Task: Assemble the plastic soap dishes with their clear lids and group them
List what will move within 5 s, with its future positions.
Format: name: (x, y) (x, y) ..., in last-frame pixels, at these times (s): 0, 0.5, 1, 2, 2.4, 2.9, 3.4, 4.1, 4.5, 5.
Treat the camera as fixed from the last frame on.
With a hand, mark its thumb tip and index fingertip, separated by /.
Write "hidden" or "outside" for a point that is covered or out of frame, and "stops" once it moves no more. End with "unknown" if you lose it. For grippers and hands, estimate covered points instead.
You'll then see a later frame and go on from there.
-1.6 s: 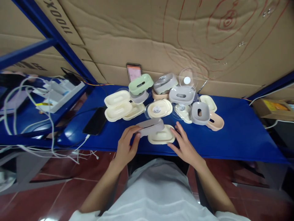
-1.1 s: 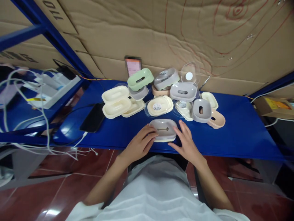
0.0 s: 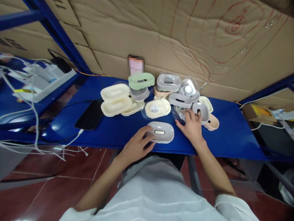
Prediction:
lavender slotted soap tray: (161, 131) (158, 132) (159, 135) (218, 104) stops
clear lid with sticker: (181, 115) (158, 130) (161, 134) (218, 102) stops
lavender slotted soap tray: (201, 111) (201, 111) (201, 111) (201, 111) (199, 120) (174, 139) (181, 129) (181, 128) (185, 128) (186, 126)
cream soap dish base: (157, 109) (157, 109) (157, 109) (157, 109) (157, 109) (157, 109) (157, 109) (157, 109) (159, 109) (163, 136)
peach slotted soap tray: (211, 122) (211, 122) (211, 122) (211, 122) (213, 123) (189, 129) (204, 127) stops
clear lid with sticker: (153, 110) (153, 110) (153, 110) (153, 110) (153, 110) (153, 110) (154, 110) (132, 120) stops
left hand: (153, 142)/(156, 139) (155, 143)/(153, 123) (155, 146)/(156, 129) (154, 140)/(156, 134) (155, 142)/(158, 136) (156, 140)/(164, 130) (152, 129)/(153, 115) (134, 129)/(131, 122) (155, 120)/(156, 118) (146, 143)/(156, 142)
right hand: (177, 118)/(181, 112) (166, 142)/(158, 132) (163, 147)/(157, 137) (212, 107)/(210, 104) (196, 132)/(199, 124) (178, 154)/(176, 144) (183, 145)/(182, 136) (184, 143)/(182, 134) (191, 140)/(189, 133) (192, 139)/(190, 130)

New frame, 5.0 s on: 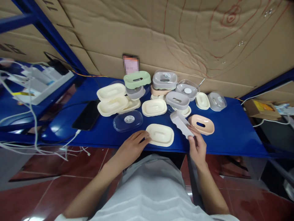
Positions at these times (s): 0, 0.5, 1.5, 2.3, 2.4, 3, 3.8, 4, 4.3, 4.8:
lavender slotted soap tray: (182, 125) (160, 133) (158, 133) (159, 134) (159, 134) (224, 98) stops
cream soap dish base: (160, 135) (160, 142) (161, 143) hidden hidden hidden hidden hidden hidden hidden
clear lid with sticker: (175, 110) (175, 110) (176, 114) (159, 132) (159, 132) (224, 95) stops
peach slotted soap tray: (202, 125) (202, 125) (202, 125) (202, 125) (202, 125) (202, 125) (198, 126) (192, 128) (182, 112) (196, 122)
cream soap dish base: (184, 111) (184, 111) (184, 111) (184, 111) (184, 111) (184, 111) (184, 111) (184, 111) (184, 111) (173, 128)
clear lid with sticker: (128, 121) (128, 121) (128, 121) (128, 121) (128, 121) (128, 121) (145, 130) (150, 130) (137, 123) (137, 123)
left hand: (143, 142)/(153, 141) (150, 142)/(156, 138) (153, 143)/(154, 138) (152, 143)/(155, 131) (152, 143)/(155, 132) (150, 139)/(154, 132) (141, 143)/(152, 137) (145, 142)/(155, 138) (141, 136)/(151, 129) (163, 135)/(167, 134)
right hand: (190, 137)/(187, 129) (166, 147)/(160, 140) (183, 123)/(181, 113) (165, 148)/(162, 134) (165, 148)/(161, 135) (218, 103)/(232, 97) (202, 141)/(199, 134) (197, 142)/(195, 135) (186, 122)/(183, 116) (198, 133)/(198, 128)

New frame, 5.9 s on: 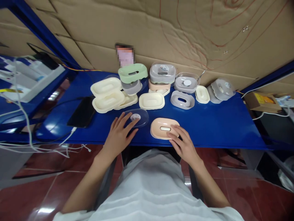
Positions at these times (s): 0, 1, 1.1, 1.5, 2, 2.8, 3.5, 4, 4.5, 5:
peach slotted soap tray: (165, 128) (161, 126) (162, 126) (162, 127) (163, 126) (213, 119) (219, 113) stops
clear lid with sticker: (136, 118) (161, 125) (162, 125) (163, 125) (164, 125) (214, 117) (222, 111) stops
lavender slotted soap tray: (182, 100) (182, 100) (182, 100) (182, 100) (182, 100) (182, 100) (180, 99) (179, 105) (169, 106) (150, 122)
cream soap dish base: (152, 101) (152, 101) (152, 101) (152, 101) (152, 101) (152, 101) (151, 101) (151, 121) (153, 124) (154, 131)
left hand: (136, 129)/(140, 119) (155, 138)/(162, 132) (156, 138)/(163, 131) (158, 138)/(160, 120) (157, 137)/(160, 125) (156, 135)/(159, 124) (151, 121)/(151, 109) (148, 131)/(150, 129) (149, 133)/(151, 119) (149, 132)/(153, 125)
right hand: (172, 141)/(167, 133) (169, 138)/(166, 126) (169, 138)/(168, 124) (170, 137)/(168, 126) (172, 138)/(171, 125) (210, 128)/(219, 120) (182, 111)/(180, 105) (192, 95)/(187, 96) (175, 118)/(172, 110) (158, 134)/(152, 127)

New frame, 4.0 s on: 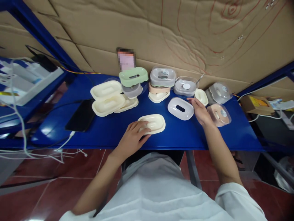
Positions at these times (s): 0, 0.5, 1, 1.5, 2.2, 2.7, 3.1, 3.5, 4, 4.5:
lavender slotted soap tray: (181, 109) (174, 110) (155, 125) (156, 125) (156, 128) (158, 130) (158, 130) (161, 132) (225, 113) (228, 113)
cream soap dish base: (152, 124) (154, 127) (155, 134) (157, 133) (157, 137) hidden hidden hidden hidden hidden
clear lid with sticker: (186, 85) (186, 85) (186, 85) (186, 87) (176, 112) (158, 127) (159, 129) (162, 129) (227, 111) (230, 111)
left hand: (149, 134)/(150, 132) (150, 136)/(152, 123) (150, 136)/(154, 128) (150, 134)/(154, 127) (150, 138)/(152, 126) (152, 139)/(152, 121) (152, 140)/(153, 126) (152, 142)/(155, 126) (151, 139)/(155, 125) (152, 136)/(156, 127)
right hand: (192, 99)/(186, 100) (175, 121)/(172, 113) (159, 137)/(153, 130) (187, 92)/(186, 90) (178, 118)/(179, 108) (165, 134)/(161, 125) (161, 140)/(157, 132) (164, 143)/(162, 128) (221, 115)/(238, 110) (190, 104)/(190, 91)

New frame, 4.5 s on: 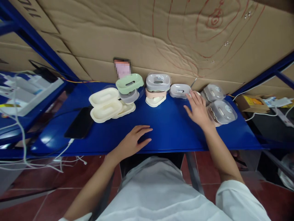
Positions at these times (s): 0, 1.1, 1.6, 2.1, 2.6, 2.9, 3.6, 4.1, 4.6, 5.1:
lavender slotted soap tray: (181, 91) (159, 115) (160, 118) (164, 111) (160, 110) (160, 114) stops
cream soap dish base: (196, 99) (196, 99) (196, 99) (194, 93) (159, 121) (160, 122) (160, 122) hidden hidden hidden
clear lid with sticker: hidden (178, 97) (173, 104) (173, 104) (173, 104) (173, 104) (174, 103) (158, 112) stops
left hand: (150, 139)/(153, 130) (155, 122)/(155, 120) (155, 125)/(156, 124) (157, 117)/(158, 115) (156, 117)/(155, 116) (157, 122)/(156, 120) (154, 123)/(157, 118) (155, 121)/(157, 108) stops
right hand: (185, 105)/(185, 93) (180, 103)/(178, 99) (179, 102)/(178, 96) (194, 99)/(194, 101) (167, 122)/(170, 122) (167, 123)/(164, 108) (175, 110)/(175, 101) (166, 122)/(160, 111) (165, 122)/(160, 112) (164, 123)/(162, 107)

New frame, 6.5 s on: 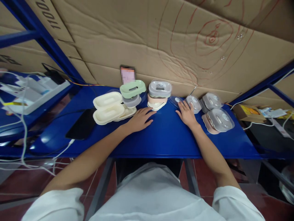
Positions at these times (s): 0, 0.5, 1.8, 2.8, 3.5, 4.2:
peach slotted soap tray: (157, 99) (157, 99) (158, 114) (160, 121) (158, 120) (186, 99)
cream soap dish base: (156, 106) (156, 108) (155, 122) (161, 128) hidden hidden
clear lid with sticker: (177, 102) (175, 106) (182, 111) (164, 116) (159, 117) (188, 98)
left hand: (152, 120)/(156, 113) (154, 119)/(157, 111) (154, 125)/(157, 116) (155, 129)/(158, 109) (156, 128)/(159, 111) (147, 109)/(149, 101)
right hand: (177, 110)/(178, 103) (170, 113)/(166, 106) (160, 122)/(156, 117) (171, 124)/(166, 112) (161, 128)/(155, 117) (185, 106)/(191, 93)

